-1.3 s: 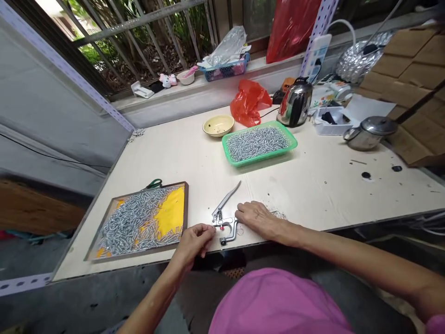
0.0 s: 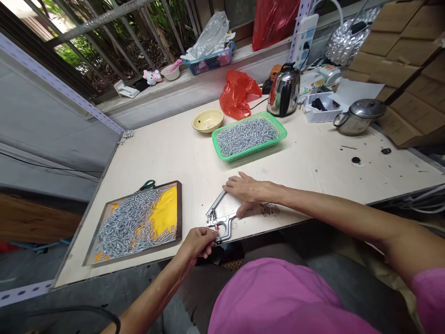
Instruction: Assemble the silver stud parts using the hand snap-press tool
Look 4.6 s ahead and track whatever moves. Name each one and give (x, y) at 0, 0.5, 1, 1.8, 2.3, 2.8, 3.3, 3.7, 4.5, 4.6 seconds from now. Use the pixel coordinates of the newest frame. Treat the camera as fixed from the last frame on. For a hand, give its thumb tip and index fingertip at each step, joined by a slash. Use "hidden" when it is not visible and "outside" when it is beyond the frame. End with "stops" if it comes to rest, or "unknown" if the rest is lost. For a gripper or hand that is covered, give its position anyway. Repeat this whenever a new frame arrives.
silver hand snap-press pliers: (222, 217) (229, 215) (230, 207) (218, 220) (216, 217) (216, 217) (219, 212) stops
left hand: (223, 231)/(214, 241) (231, 221)/(226, 206) (231, 207)/(228, 208) (248, 224)/(252, 214) (158, 208)/(161, 207) (156, 202)/(159, 205) (212, 220)/(208, 228) (217, 222)/(208, 228) (217, 222)/(210, 231) (214, 219)/(210, 223)
right hand: (239, 216)/(226, 191) (237, 217)/(225, 200) (236, 203)/(235, 206) (216, 216)/(219, 219) (204, 166)/(202, 167) (225, 192)/(225, 193) (236, 217)/(235, 220) (235, 211)/(234, 215) (231, 212)/(228, 195) (231, 211)/(229, 197)

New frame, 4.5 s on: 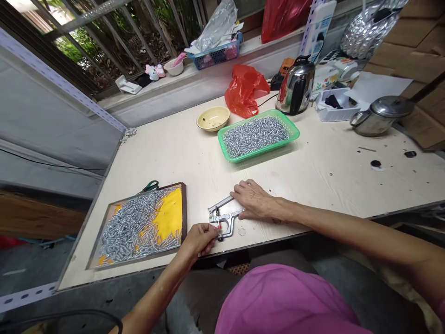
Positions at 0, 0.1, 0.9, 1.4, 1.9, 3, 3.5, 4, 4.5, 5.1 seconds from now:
silver hand snap-press pliers: (225, 214) (225, 214) (239, 211) (226, 221) (224, 216) (225, 226) (228, 222) (229, 221) (227, 222) (234, 220)
left hand: (224, 228)/(217, 237) (221, 224)/(217, 228) (238, 213)/(236, 210) (266, 237)/(265, 219) (268, 246)/(265, 228) (163, 200)/(167, 202) (218, 229)/(215, 236) (224, 231)/(219, 240) (226, 234)/(218, 244) (232, 229)/(230, 211)
right hand: (239, 217)/(236, 199) (239, 216)/(237, 201) (244, 208)/(246, 208) (239, 191)/(241, 191) (212, 235)/(215, 238) (244, 217)/(244, 222) (247, 227)/(249, 228) (249, 224)/(249, 226) (246, 233)/(234, 198) (243, 224)/(231, 205)

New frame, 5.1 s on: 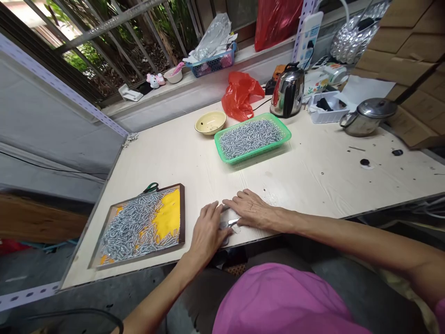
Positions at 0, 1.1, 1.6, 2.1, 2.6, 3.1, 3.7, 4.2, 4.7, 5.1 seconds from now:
silver hand snap-press pliers: (229, 219) (219, 217) (222, 220) (215, 225) (215, 225) (218, 223) (222, 217) (221, 217) (221, 216) (229, 216)
left hand: (228, 227)/(225, 210) (248, 234)/(248, 216) (251, 239)/(249, 222) (243, 270)/(247, 259) (154, 213)/(159, 217) (160, 210)/(163, 213) (217, 227)/(211, 236) (221, 230)/(214, 239) (221, 231)/(215, 240) (232, 224)/(227, 202)
right hand: (238, 222)/(227, 205) (239, 200)/(238, 199) (214, 231)/(216, 232) (203, 232)/(202, 233) (229, 145)/(229, 147) (232, 221)/(238, 224) (237, 217)/(240, 220) (237, 218)/(239, 219) (235, 219)/(229, 200) (237, 224)/(228, 203)

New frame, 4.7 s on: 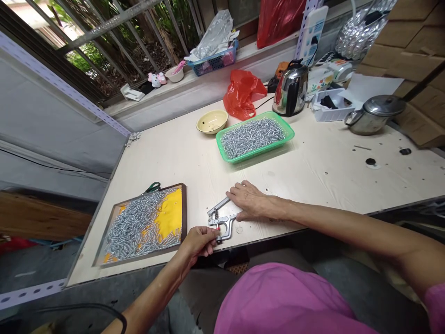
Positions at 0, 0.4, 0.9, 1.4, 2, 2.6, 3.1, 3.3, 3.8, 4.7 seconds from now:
silver hand snap-press pliers: (223, 216) (231, 216) (232, 214) (216, 221) (219, 220) (227, 220) (228, 208) (229, 205) (218, 208) (215, 218)
left hand: (223, 231)/(217, 240) (234, 224)/(229, 202) (233, 216)/(233, 216) (255, 236)/(254, 215) (261, 242)/(256, 223) (273, 251)/(272, 232) (223, 217)/(220, 212) (216, 217)/(219, 215) (197, 144)/(198, 133) (169, 197)/(172, 199)
right hand: (237, 219)/(231, 200) (239, 224)/(230, 203) (240, 212)/(240, 215) (238, 200)/(238, 201) (214, 234)/(217, 234) (219, 207)/(220, 210) (245, 206)/(242, 210) (245, 204)/(242, 207) (238, 210)/(229, 213) (233, 216)/(233, 223)

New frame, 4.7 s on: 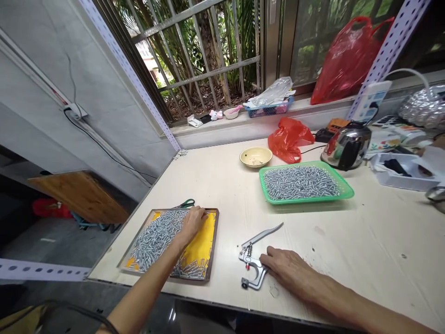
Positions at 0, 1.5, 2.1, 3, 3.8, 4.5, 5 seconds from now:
silver hand snap-press pliers: (254, 260) (261, 259) (262, 261) (266, 264) (273, 254) (252, 257) (254, 259)
left hand: (205, 215)/(206, 218) (258, 271)/(246, 276) (263, 279)/(243, 279) (266, 274)/(264, 249) (272, 256)/(268, 252) (292, 289)/(294, 273) (291, 303)/(295, 281)
right hand: (273, 265)/(270, 273) (286, 269)/(273, 271) (278, 277)/(269, 260) (278, 280)/(263, 241) (280, 254)/(282, 259) (269, 232)/(271, 230) (236, 280)/(240, 285)

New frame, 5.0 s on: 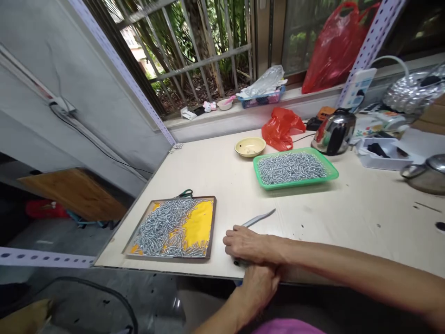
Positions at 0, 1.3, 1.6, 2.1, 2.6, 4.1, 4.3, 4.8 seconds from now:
silver hand snap-press pliers: (248, 238) (249, 239) (248, 239) (249, 239) (249, 241) (263, 235) (249, 235) (247, 240)
small silver stud: hidden (220, 225) (241, 244) (241, 249) (240, 252) hidden hidden hidden
left hand: (280, 270)/(284, 253) (222, 222)/(219, 225) (245, 244)/(238, 248) (246, 248)/(237, 255) (248, 250)/(238, 258) (263, 243)/(263, 229) (269, 254)/(274, 240) (287, 272)/(287, 253)
right hand: (231, 255)/(235, 259) (268, 252)/(267, 251) (269, 249)/(265, 249) (270, 248)/(268, 252) (267, 256)/(257, 219) (271, 245)/(272, 230) (272, 232)/(272, 227) (256, 223)/(256, 222)

